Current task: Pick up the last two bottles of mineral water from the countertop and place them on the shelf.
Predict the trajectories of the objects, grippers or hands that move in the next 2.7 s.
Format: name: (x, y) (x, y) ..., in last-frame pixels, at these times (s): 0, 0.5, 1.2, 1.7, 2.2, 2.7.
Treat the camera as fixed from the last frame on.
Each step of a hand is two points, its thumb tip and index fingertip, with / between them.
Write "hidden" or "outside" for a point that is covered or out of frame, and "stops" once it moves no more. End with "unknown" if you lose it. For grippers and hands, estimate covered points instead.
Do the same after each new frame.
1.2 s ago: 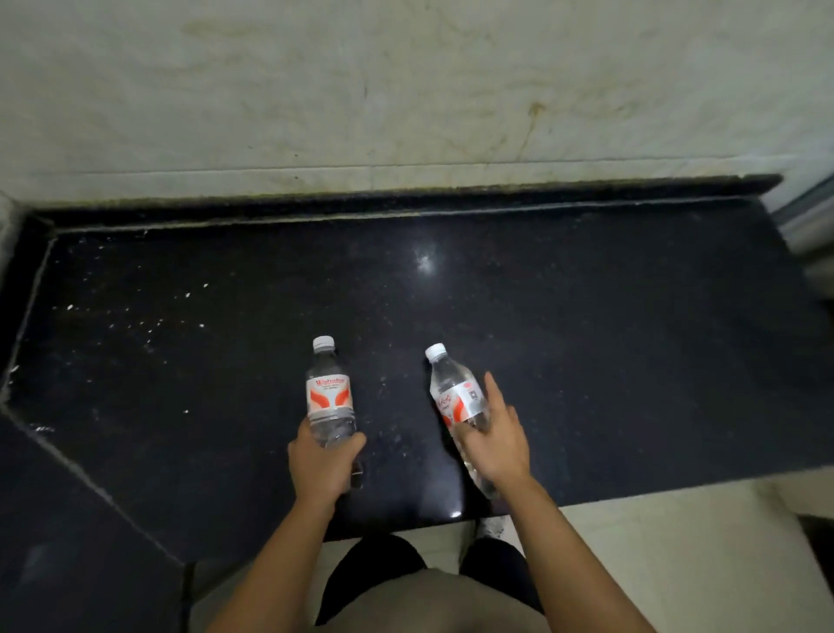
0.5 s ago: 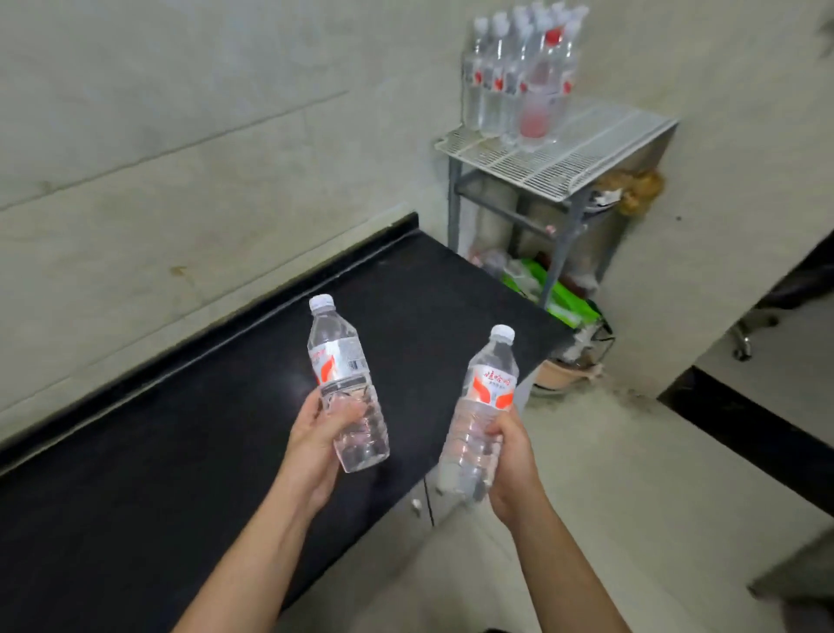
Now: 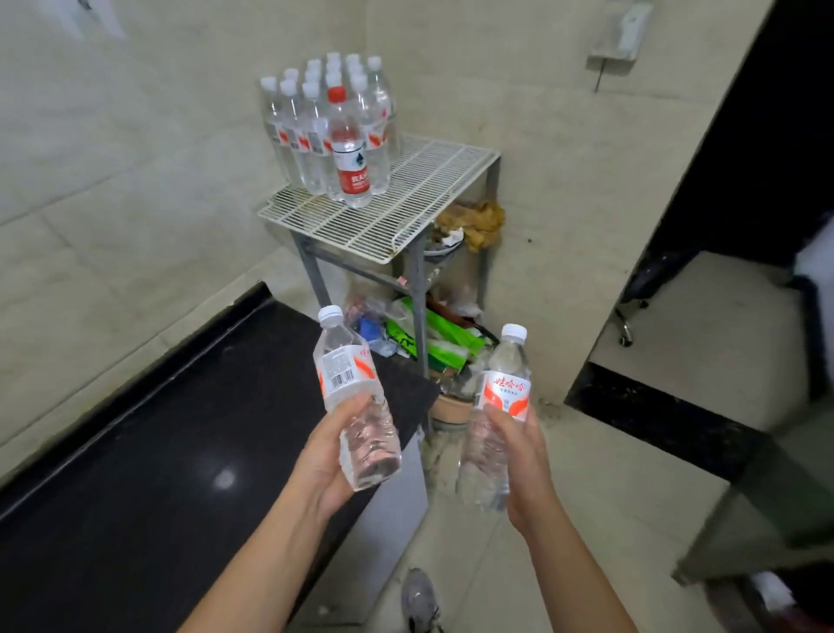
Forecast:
clear water bottle with white cap and red-white label: (356, 399) (396, 178) (441, 120) (430, 123) (423, 106) (398, 111)
clear water bottle with white cap and red-white label: (496, 418) (508, 204) (484, 104) (449, 103) (430, 109) (406, 114)
left hand: (376, 402)/(382, 409) (415, 168)/(401, 173) (460, 125)/(432, 117) (446, 133)/(416, 112) (433, 107)/(405, 79) (402, 113)/(377, 82)
right hand: (483, 411)/(484, 402) (502, 181)/(506, 187) (478, 107)/(475, 89) (450, 111)/(438, 92) (436, 128)/(421, 94) (417, 126)/(397, 101)

